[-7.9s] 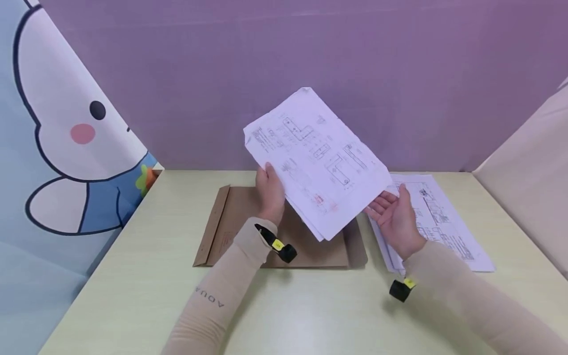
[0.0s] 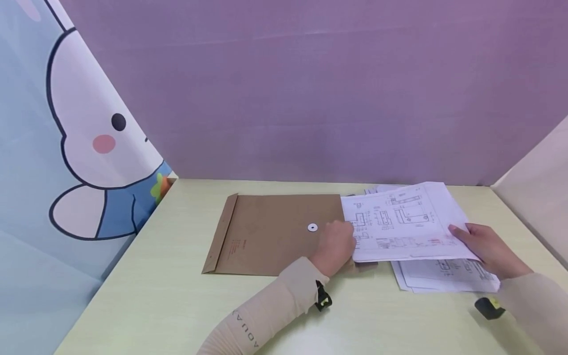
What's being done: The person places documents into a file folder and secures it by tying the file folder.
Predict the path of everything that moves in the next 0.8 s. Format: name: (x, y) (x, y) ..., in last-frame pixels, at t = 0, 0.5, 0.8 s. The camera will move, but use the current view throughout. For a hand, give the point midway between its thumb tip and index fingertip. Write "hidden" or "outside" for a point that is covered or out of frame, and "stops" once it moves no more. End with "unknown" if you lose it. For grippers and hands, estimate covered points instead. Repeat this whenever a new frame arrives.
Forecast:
brown kraft file envelope: (287, 233) (285, 220) (286, 220)

